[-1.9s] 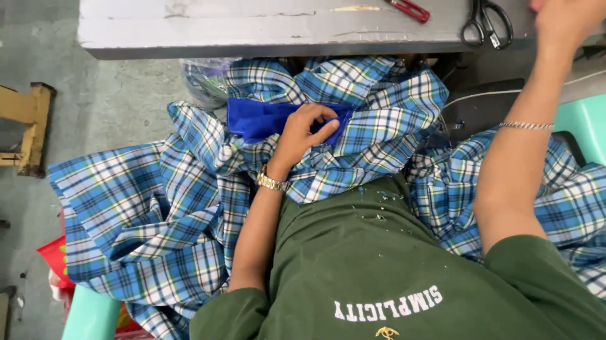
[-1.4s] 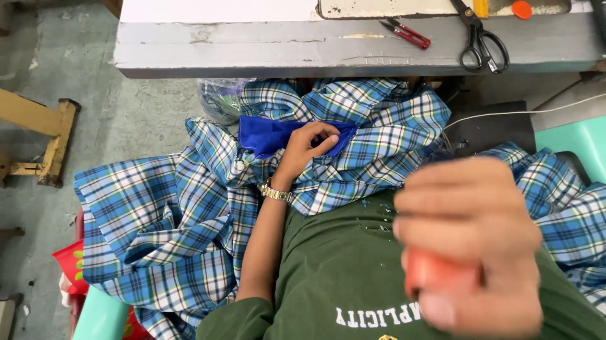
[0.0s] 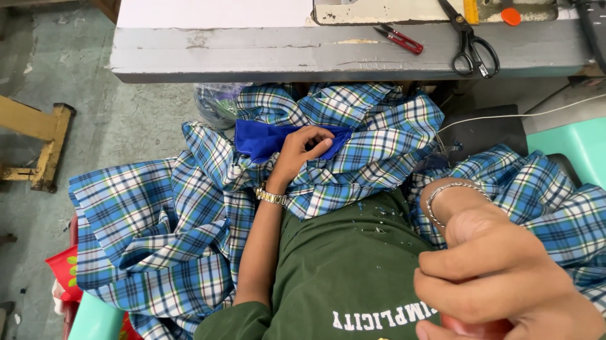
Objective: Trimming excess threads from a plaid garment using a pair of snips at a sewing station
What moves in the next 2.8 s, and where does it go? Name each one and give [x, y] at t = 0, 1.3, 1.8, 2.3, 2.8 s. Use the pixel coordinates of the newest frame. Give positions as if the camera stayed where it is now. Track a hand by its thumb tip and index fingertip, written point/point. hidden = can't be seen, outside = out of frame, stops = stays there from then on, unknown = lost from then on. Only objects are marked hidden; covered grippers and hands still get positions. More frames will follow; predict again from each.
blue plaid garment with solid blue pocket: [336, 146] [332, 148] [323, 151] [283, 152] [266, 155]
orange-red vape-like stick: [475, 327] [591, 16] [530, 59] stops
left hand: [331, 140]/[334, 140] [327, 140]/[319, 148] [279, 142]/[276, 150] [190, 127]/[199, 139] [130, 136]/[134, 140]
right hand: [423, 323]/[438, 328] [569, 8]/[583, 3] [599, 34]/[573, 43] [370, 165]/[359, 135] [360, 200]/[340, 176]

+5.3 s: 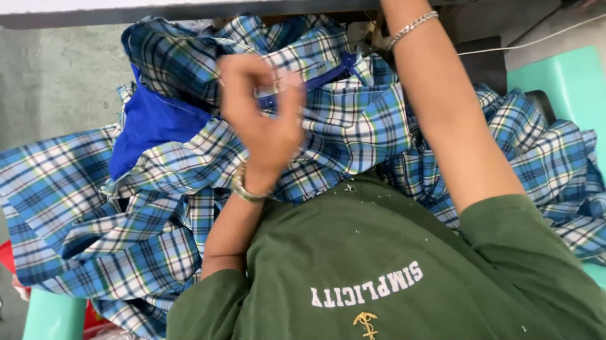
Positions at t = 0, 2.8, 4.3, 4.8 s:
blue plaid garment with solid blue pocket: [289, 118] [239, 101] [271, 84] [287, 89]
red-handled thread snips: hidden [365, 6] [399, 74] [385, 58]
left hand: [298, 70]/[287, 70] [236, 38]/[199, 61] unknown
right hand: [443, 12]/[455, 2] [324, 9]/[313, 8] [364, 105]/[368, 94] [336, 75]/[361, 59]

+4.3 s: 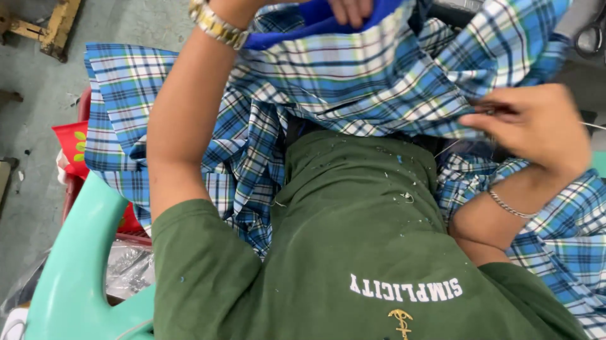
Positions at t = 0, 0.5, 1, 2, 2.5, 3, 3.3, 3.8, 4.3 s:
blue plaid garment with solid blue pocket: [379, 71] [400, 81] [405, 103] [407, 102] [391, 78] [377, 82] [377, 82] [390, 95] [383, 98]
red-handled thread snips: [494, 110] [495, 88] [528, 114] [469, 112] [468, 129] [438, 130] [440, 131] [466, 176] [472, 178]
right hand: [460, 125]/[468, 116] [454, 85]/[485, 80] [483, 106]/[508, 105] [440, 99]/[459, 111] [456, 138]/[464, 120] [433, 138]/[442, 129] [438, 136]/[443, 135] [452, 137]/[460, 146] [461, 158]/[488, 167]

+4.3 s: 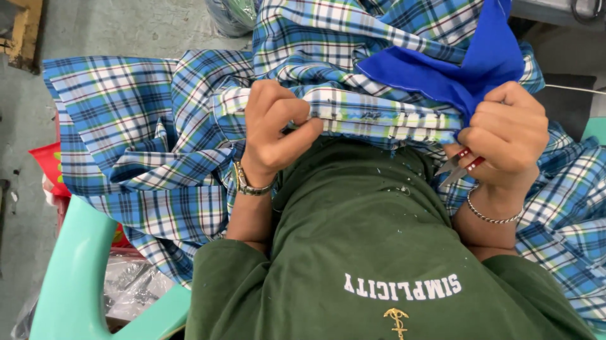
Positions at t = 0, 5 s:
red-handled thread snips: [460, 165] outside
right hand: [447, 146]/[476, 151] [461, 17]/outside

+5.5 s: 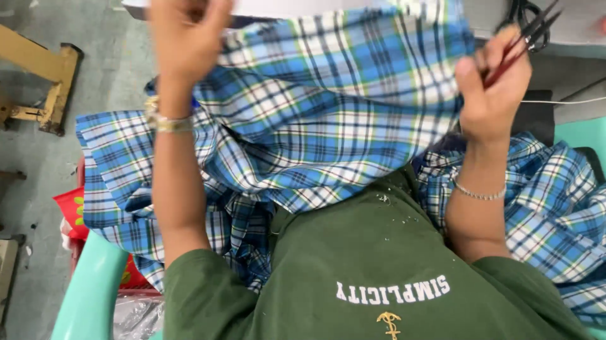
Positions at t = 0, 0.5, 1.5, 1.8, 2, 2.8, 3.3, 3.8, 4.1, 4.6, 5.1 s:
blue plaid garment with solid blue pocket: [317, 109] [322, 128] [301, 129] [300, 129] [298, 129] [293, 132] [293, 127] [287, 129] [286, 131] stops
red-handled thread snips: [516, 49] [465, 105] [455, 106] [414, 126] [403, 129] [407, 125] [416, 121] [379, 104] [379, 109] [390, 111] [389, 112]
right hand: [456, 58]/[478, 64] [433, 108]/[455, 115] [429, 105]/[445, 118] [406, 136]/[417, 136] [400, 140]/[398, 123] [396, 128]/[406, 116] [397, 110]/[406, 114] [378, 113]/[381, 96] [371, 120]/[382, 105] [378, 120]/[391, 106] [380, 118]/[390, 109]

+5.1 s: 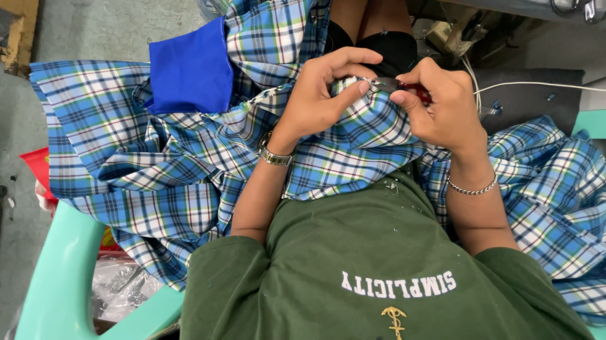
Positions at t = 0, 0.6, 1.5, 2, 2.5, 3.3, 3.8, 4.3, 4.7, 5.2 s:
red-handled thread snips: [403, 88] [402, 91] [401, 93] [402, 94] [401, 94] [399, 95] [398, 99] [397, 99] [407, 96] [407, 96]
left hand: [369, 82]/[380, 57] [371, 88]/[382, 63] [367, 87]/[382, 67] [368, 87]/[382, 68] [367, 89]/[382, 69] [365, 90]/[382, 72] [364, 93]/[382, 74] [364, 94]/[383, 75] [370, 94]/[380, 84] [380, 94]/[386, 97]
right hand: [393, 94]/[405, 84] [393, 99]/[403, 86] [390, 103]/[403, 87] [392, 100]/[404, 91] [391, 103]/[405, 88] [387, 105]/[401, 92] [384, 106]/[400, 96] [383, 109]/[400, 95] [393, 102]/[409, 92] [395, 103]/[409, 92]

